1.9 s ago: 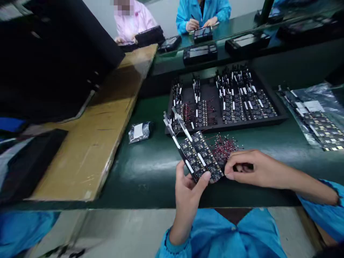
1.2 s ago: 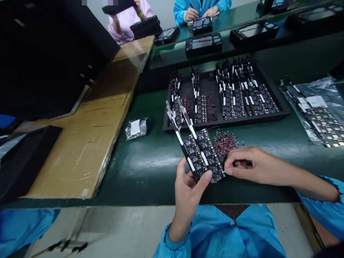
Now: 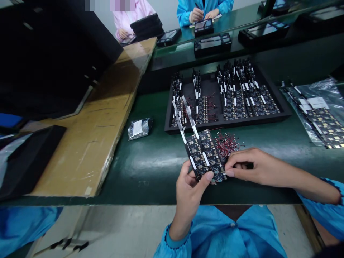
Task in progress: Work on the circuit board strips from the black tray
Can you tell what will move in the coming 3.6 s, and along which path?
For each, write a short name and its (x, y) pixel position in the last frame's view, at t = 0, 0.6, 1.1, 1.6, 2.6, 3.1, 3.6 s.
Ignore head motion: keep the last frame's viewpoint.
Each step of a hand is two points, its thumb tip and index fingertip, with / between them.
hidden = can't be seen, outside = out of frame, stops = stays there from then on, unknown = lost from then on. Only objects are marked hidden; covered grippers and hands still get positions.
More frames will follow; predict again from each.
black circuit board strips with white-labeled cables: (204, 155) (203, 155) (204, 155) (204, 155) (205, 156) (208, 157) (223, 169)
left hand: (211, 174)/(200, 159) (210, 173)/(200, 159) (214, 176)/(202, 159) (214, 176)/(203, 161) (216, 176)/(204, 161) (217, 177)/(205, 162) (208, 169)/(207, 161)
right hand: (232, 178)/(227, 178) (229, 180)/(228, 177) (231, 183)/(228, 179) (226, 175)/(227, 178) (229, 174)/(228, 179) (238, 147)/(239, 155) (225, 160)/(223, 160)

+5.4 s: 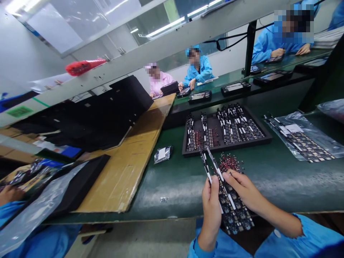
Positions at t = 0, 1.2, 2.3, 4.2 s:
black circuit board strips with white-labeled cables: (230, 200) (228, 189) (226, 188) (220, 188)
right hand: (224, 176)/(222, 184) (227, 167)/(228, 177) (226, 171)/(225, 180) (227, 182)/(226, 182)

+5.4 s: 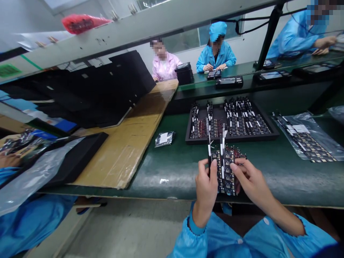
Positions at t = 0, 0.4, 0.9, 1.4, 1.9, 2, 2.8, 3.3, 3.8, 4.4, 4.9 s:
black circuit board strips with white-labeled cables: (224, 170) (219, 170) (218, 170) (218, 169) (219, 170) (218, 170) (218, 169) (217, 172) (212, 175) stops
left hand: (215, 164)/(212, 163) (209, 162)/(209, 162) (208, 160)/(210, 162) (203, 161)/(210, 165) (205, 162)/(211, 162) (206, 162)/(211, 162) unknown
right hand: (231, 169)/(231, 165) (225, 192)/(224, 177) (225, 188)/(223, 178) (224, 187)/(222, 178) (226, 188)/(223, 177) (226, 188)/(222, 177) (225, 189)/(222, 179) (222, 190)/(222, 182) (219, 191)/(218, 184) stops

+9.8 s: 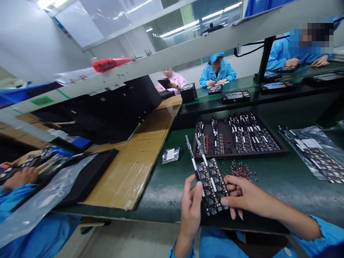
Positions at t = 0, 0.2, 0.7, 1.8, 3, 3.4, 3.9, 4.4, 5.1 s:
black circuit board strips with white-labeled cables: (211, 184) (208, 177) (204, 167) (216, 160) (216, 160) (217, 160) (217, 159) (217, 159) (219, 156)
left hand: (199, 186)/(199, 176) (194, 178)/(196, 169) (199, 174)/(193, 162) (210, 166)/(206, 158) (213, 165)/(209, 155) (213, 166)/(210, 155) (214, 165)/(211, 154) (217, 171)/(208, 154) (215, 163)/(212, 153)
right hand: (222, 202)/(219, 193) (220, 194)/(215, 184) (214, 182)/(212, 174) (223, 173)/(222, 167) (225, 171)/(223, 166) stops

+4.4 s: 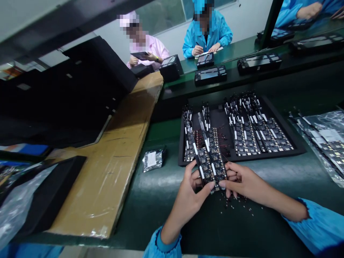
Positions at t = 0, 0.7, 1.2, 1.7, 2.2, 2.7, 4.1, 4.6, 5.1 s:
black circuit board strips with white-labeled cables: (211, 168) (214, 167) (216, 168) (217, 170) (216, 169) (216, 166) (215, 169) (213, 176) (214, 176)
left hand: (213, 184)/(199, 161) (209, 180)/(204, 162) (212, 182)/(210, 163) (214, 183)/(215, 170) (212, 181)/(213, 166) (212, 183)/(207, 161) (203, 167)/(212, 168) (205, 167)/(214, 173) (207, 168)/(216, 174)
right hand: (220, 185)/(220, 178) (223, 189)/(221, 179) (225, 192)/(217, 177) (225, 192)/(220, 180) (226, 192)/(221, 179) (225, 191)/(223, 177) (219, 190)/(216, 179) (215, 202)/(213, 188) (216, 204)/(213, 188)

